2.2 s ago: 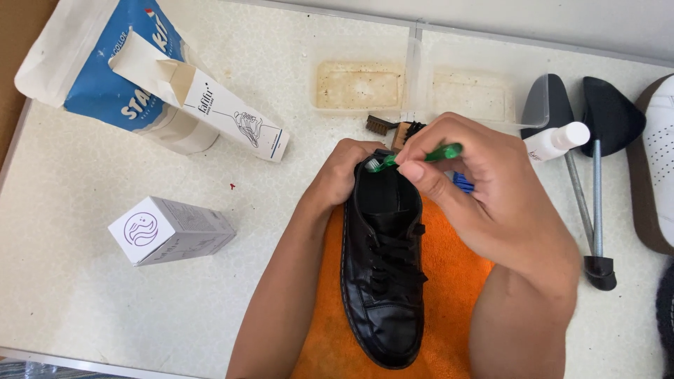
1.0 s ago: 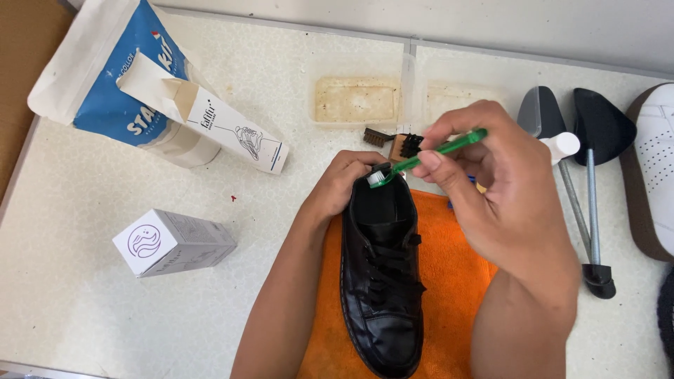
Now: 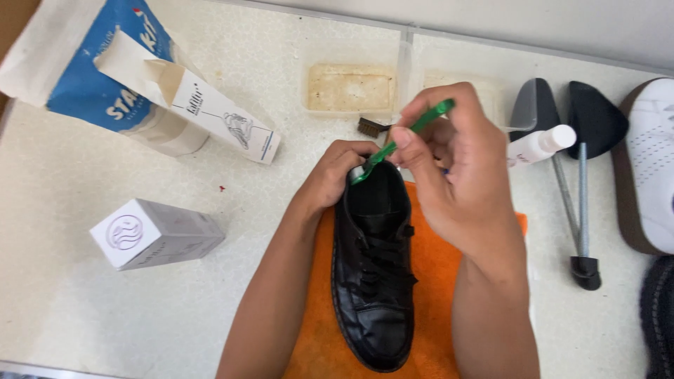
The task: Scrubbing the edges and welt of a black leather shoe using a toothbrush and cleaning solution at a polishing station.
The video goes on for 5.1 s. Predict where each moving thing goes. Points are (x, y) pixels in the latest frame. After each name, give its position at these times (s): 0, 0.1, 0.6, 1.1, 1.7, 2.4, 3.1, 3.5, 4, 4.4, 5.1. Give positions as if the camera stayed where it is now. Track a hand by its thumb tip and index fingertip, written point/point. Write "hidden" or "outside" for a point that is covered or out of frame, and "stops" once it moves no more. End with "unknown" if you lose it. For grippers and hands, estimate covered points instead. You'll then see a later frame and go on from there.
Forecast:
green toothbrush: (399, 142) (408, 143) (426, 140) (437, 134) (455, 130) (425, 160) (425, 163) (442, 162) (481, 191) (446, 172) (423, 163)
left hand: (362, 161)/(381, 170) (363, 159)/(387, 171) (358, 157)/(384, 169) (363, 161)/(381, 171) (371, 141)/(374, 175) (360, 123)/(388, 151) (357, 131)/(391, 153) (350, 124)/(380, 160) (369, 163)/(375, 155) (374, 153)/(363, 165) (374, 147)/(364, 166)
right hand: (393, 131)/(407, 119) (405, 133)/(419, 122) (432, 124)/(445, 112) (445, 110)/(462, 104) (475, 102)/(502, 105) (446, 147)/(463, 174) (448, 153)/(459, 176) (473, 157)/(484, 166) (493, 187)/(535, 169) (442, 170)/(485, 106) (408, 162)/(426, 152)

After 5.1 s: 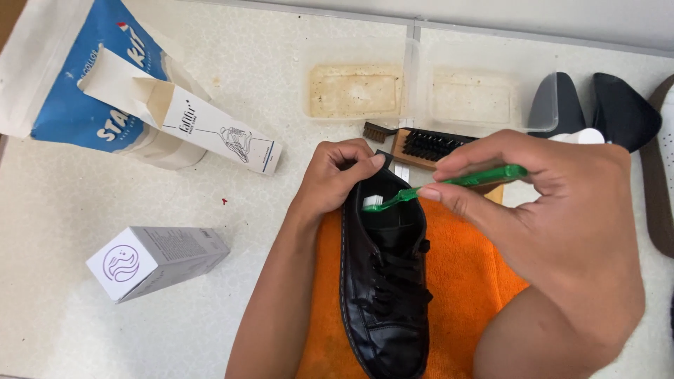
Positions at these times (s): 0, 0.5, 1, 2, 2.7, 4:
green toothbrush: (437, 187) (432, 186) (434, 187) (418, 240) (426, 208) (429, 190)
left hand: (382, 158)/(372, 179) (378, 159)/(374, 182) (372, 143)/(400, 172) (375, 145)/(396, 167) (377, 145)/(399, 168) (376, 159)/(400, 165)
right hand: (421, 186)/(441, 175) (418, 185)/(422, 160) (413, 189)/(418, 179) (373, 227)/(370, 237) (417, 199)/(412, 214) (410, 177)/(400, 173)

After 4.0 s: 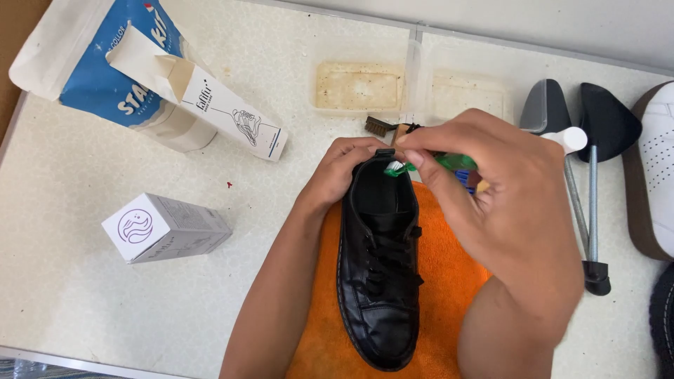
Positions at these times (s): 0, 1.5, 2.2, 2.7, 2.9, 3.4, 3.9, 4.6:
green toothbrush: (427, 162) (437, 141) (456, 170) (448, 164) (448, 163) (441, 179) (429, 150) (435, 148)
left hand: (377, 148)/(399, 155) (378, 151)/(390, 160) (377, 150)/(384, 164) (378, 150)/(380, 164) (379, 150)/(380, 164) (380, 150)/(385, 160) (377, 150)/(390, 158) (374, 164)/(403, 163)
right hand: (410, 150)/(401, 146) (418, 128)/(405, 118) (431, 157)/(407, 140) (421, 146)/(399, 142) (420, 146)/(404, 143) (423, 167)/(407, 149) (427, 132)/(413, 119) (434, 141)/(419, 119)

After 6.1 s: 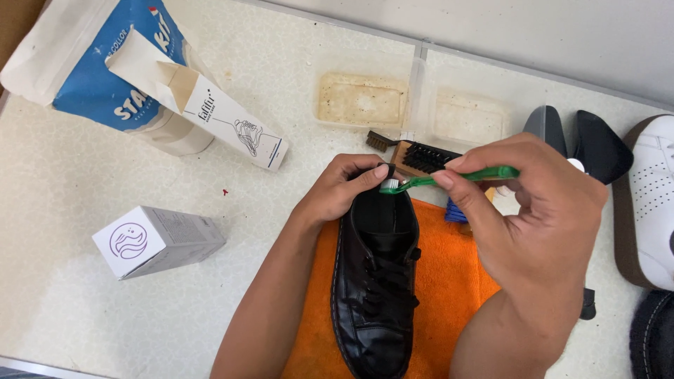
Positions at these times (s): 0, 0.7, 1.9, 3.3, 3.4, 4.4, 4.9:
green toothbrush: (442, 179) (416, 167) (458, 176) (427, 192) (427, 191) (432, 177) (438, 181)
left hand: (388, 168)/(401, 178) (389, 172)/(360, 193) (388, 164)/(361, 187) (384, 161)/(400, 181) (384, 163)/(399, 183) (387, 179)/(388, 176) (373, 153)/(391, 174)
right hand: (441, 164)/(459, 165) (405, 151)/(413, 155) (454, 148)/(483, 158) (417, 182)/(426, 182) (418, 180)/(428, 183) (422, 163)/(433, 162) (426, 169)/(431, 167)

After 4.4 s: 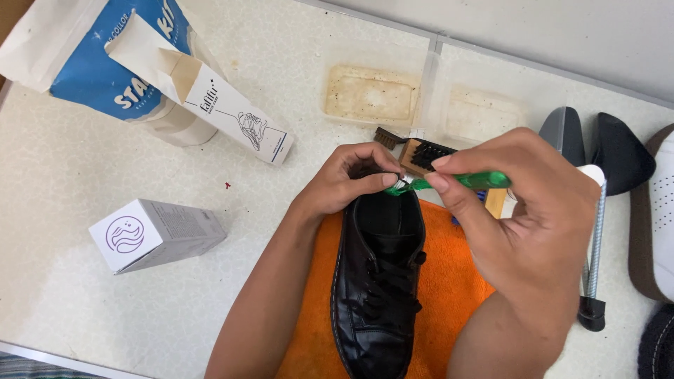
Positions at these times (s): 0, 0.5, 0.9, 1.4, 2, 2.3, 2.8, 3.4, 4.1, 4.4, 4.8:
green toothbrush: (442, 182) (449, 186) (439, 186) (455, 175) (494, 199) (480, 264) (442, 275) (409, 265) (410, 273) (410, 258) (407, 240)
black leather lace-up shoe: (377, 284) (378, 284) (377, 283) (380, 277) (378, 282) (377, 281) (376, 281) (370, 289) (376, 290) (374, 288) (362, 288)
left hand: (394, 179)/(396, 176) (380, 152)/(399, 174) (386, 157)/(402, 175) (390, 160)/(395, 176) (386, 155)/(413, 180) (380, 146)/(403, 186) (383, 151)/(373, 188) (394, 197)/(375, 195) (387, 190)/(387, 189) (386, 191)/(384, 187) (363, 177)/(361, 176)
right hand: (432, 167)/(444, 166) (437, 173)/(442, 171) (421, 179)/(420, 177) (453, 176)/(445, 157) (490, 199)/(497, 184) (512, 291)/(501, 261) (468, 324)/(471, 303) (424, 302)/(417, 265) (421, 298)/(416, 268) (427, 273)/(412, 255) (425, 255)/(410, 238)

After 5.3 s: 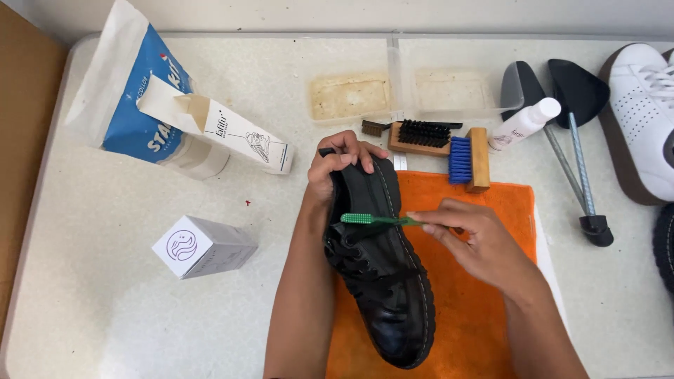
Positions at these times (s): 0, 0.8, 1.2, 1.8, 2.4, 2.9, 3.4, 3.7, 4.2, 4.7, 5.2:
green toothbrush: (403, 221) (411, 235) (410, 248) (413, 258) (422, 238) (410, 245) (410, 258) (418, 258) (429, 258) (421, 281) (419, 313)
black leather lace-up shoe: (379, 258) (380, 265) (379, 268) (380, 266) (384, 266) (384, 265) (384, 264) (386, 265) (382, 264) (378, 265) (364, 269)
left hand: (351, 158)/(350, 162) (360, 163)/(360, 167) (361, 161)/(361, 168) (362, 163)/(363, 168) (368, 158)/(367, 168) (368, 158)/(368, 168) (371, 156)/(370, 168) (372, 158)/(368, 168) (366, 159)/(368, 169) (360, 160)/(359, 167) (345, 159)/(347, 169)
right hand: (424, 226)/(402, 220) (434, 247)/(413, 230) (439, 265)/(417, 240) (440, 280)/(425, 253) (446, 266)/(433, 236) (437, 273)/(424, 244) (433, 286)/(422, 256) (438, 283)/(428, 255) (451, 283)/(439, 255) (441, 304)/(426, 271) (439, 322)/(420, 300)

